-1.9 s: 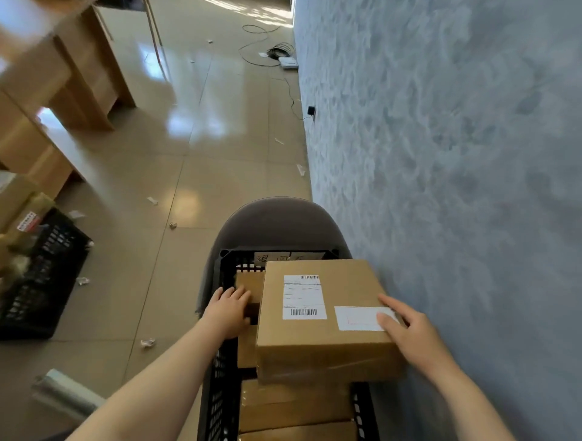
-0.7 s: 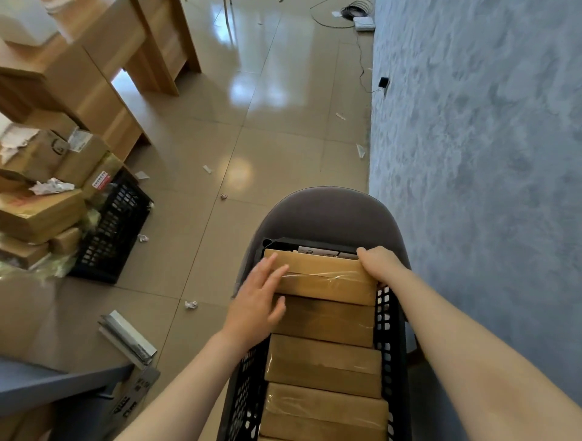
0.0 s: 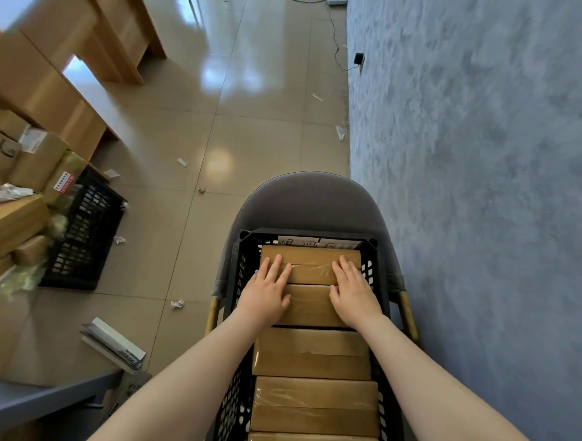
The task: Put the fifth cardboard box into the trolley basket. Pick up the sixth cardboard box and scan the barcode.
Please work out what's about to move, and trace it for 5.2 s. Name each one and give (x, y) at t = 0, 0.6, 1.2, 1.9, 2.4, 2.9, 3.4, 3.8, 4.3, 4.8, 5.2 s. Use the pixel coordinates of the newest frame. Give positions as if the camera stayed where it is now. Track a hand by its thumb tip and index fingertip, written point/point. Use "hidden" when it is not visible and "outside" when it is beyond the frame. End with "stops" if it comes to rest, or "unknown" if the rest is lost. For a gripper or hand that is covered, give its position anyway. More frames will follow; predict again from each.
left hand: (291, 291)/(288, 259) (281, 331)/(291, 296) outside unknown
right hand: (332, 282)/(336, 258) (350, 371)/(370, 337) outside unknown

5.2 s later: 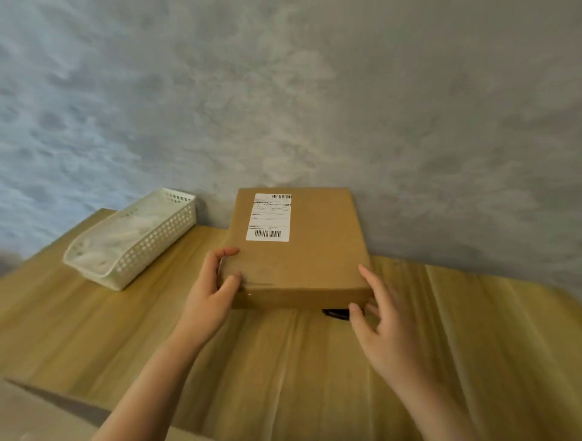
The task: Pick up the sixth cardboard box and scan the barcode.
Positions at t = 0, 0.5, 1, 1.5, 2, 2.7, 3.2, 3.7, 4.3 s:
cardboard box with barcode label: (298, 246) (244, 262) stops
black handheld barcode scanner: (338, 313) (338, 313) (338, 282) (317, 248) (251, 284) (253, 281) (249, 264) (254, 267) (275, 262)
left hand: (238, 275)/(240, 255) (180, 279)/(184, 262) (173, 291)/(177, 256) stops
right hand: (351, 306)/(358, 269) (280, 315)/(283, 282) (311, 293)/(344, 277) (286, 265)/(318, 255) (218, 303)/(254, 286) (225, 299)/(255, 285) (212, 276)/(258, 279) (213, 277)/(269, 278) (245, 272)/(281, 276)

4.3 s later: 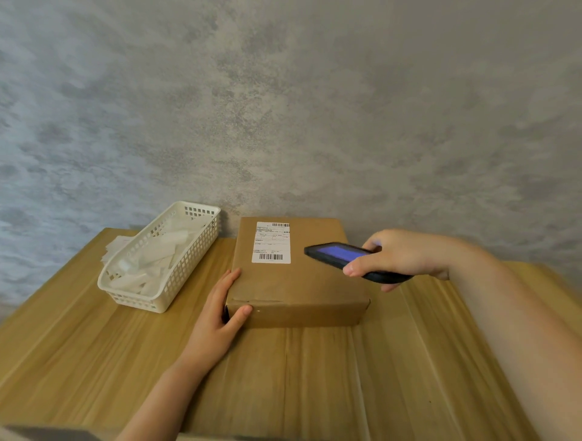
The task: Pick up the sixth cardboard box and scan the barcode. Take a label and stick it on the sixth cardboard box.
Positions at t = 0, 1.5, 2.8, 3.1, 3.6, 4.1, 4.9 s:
black handheld barcode scanner: (355, 262) (389, 276) stops
white sticker label with red print: hidden hidden (130, 242) (117, 234) (127, 234) (137, 245) (114, 252)
left hand: (250, 306)/(239, 268) (209, 268)/(206, 243) (113, 235)/(115, 234) (98, 220)/(104, 224) (111, 213)/(117, 217) (123, 228)/(131, 217) (128, 247)/(129, 237)
right hand: (342, 272)/(362, 274) (315, 245)/(334, 223) (145, 272)/(160, 262) (142, 268)/(156, 258) (152, 242)/(148, 238) (162, 250)/(157, 258) (140, 246)/(133, 245)

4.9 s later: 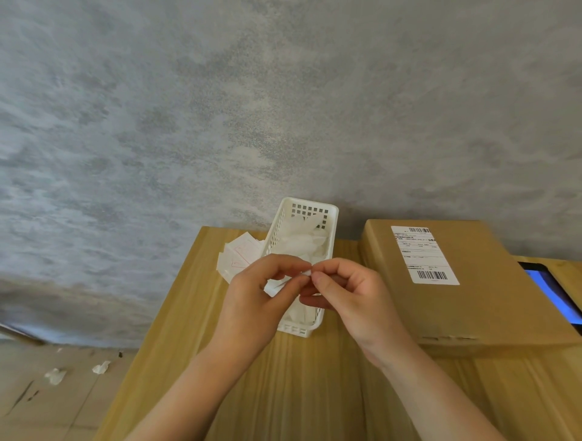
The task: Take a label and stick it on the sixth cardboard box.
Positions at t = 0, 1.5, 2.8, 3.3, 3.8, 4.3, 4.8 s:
white sticker label with red print: (289, 284) (206, 246) (465, 298) (474, 309) (475, 310) (480, 311) (471, 310)
translucent label backing paper: hidden (310, 219) (287, 237) stops
left hand: (306, 277)/(312, 267) (187, 246)/(192, 247) (430, 301)/(433, 295) (436, 313)/(442, 315) (458, 312)/(445, 289) (445, 302)/(436, 273) (444, 300)/(409, 260)
right hand: (314, 274)/(304, 273) (315, 231)/(318, 235) (482, 295)/(490, 318) (484, 304)/(514, 322) (492, 307)/(484, 293) (529, 303)/(520, 267) (531, 298)/(511, 257)

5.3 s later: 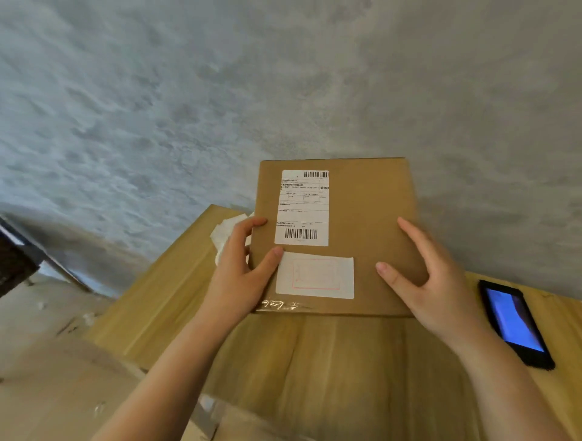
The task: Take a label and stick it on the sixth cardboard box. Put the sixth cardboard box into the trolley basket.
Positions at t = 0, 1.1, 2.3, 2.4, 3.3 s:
cardboard box with barcode label: (335, 236) outside outside outside outside
white sticker label with red print: (315, 275) outside outside outside outside
left hand: (280, 246)/(268, 218) outside outside outside outside
right hand: (383, 265)/(402, 216) outside outside outside outside

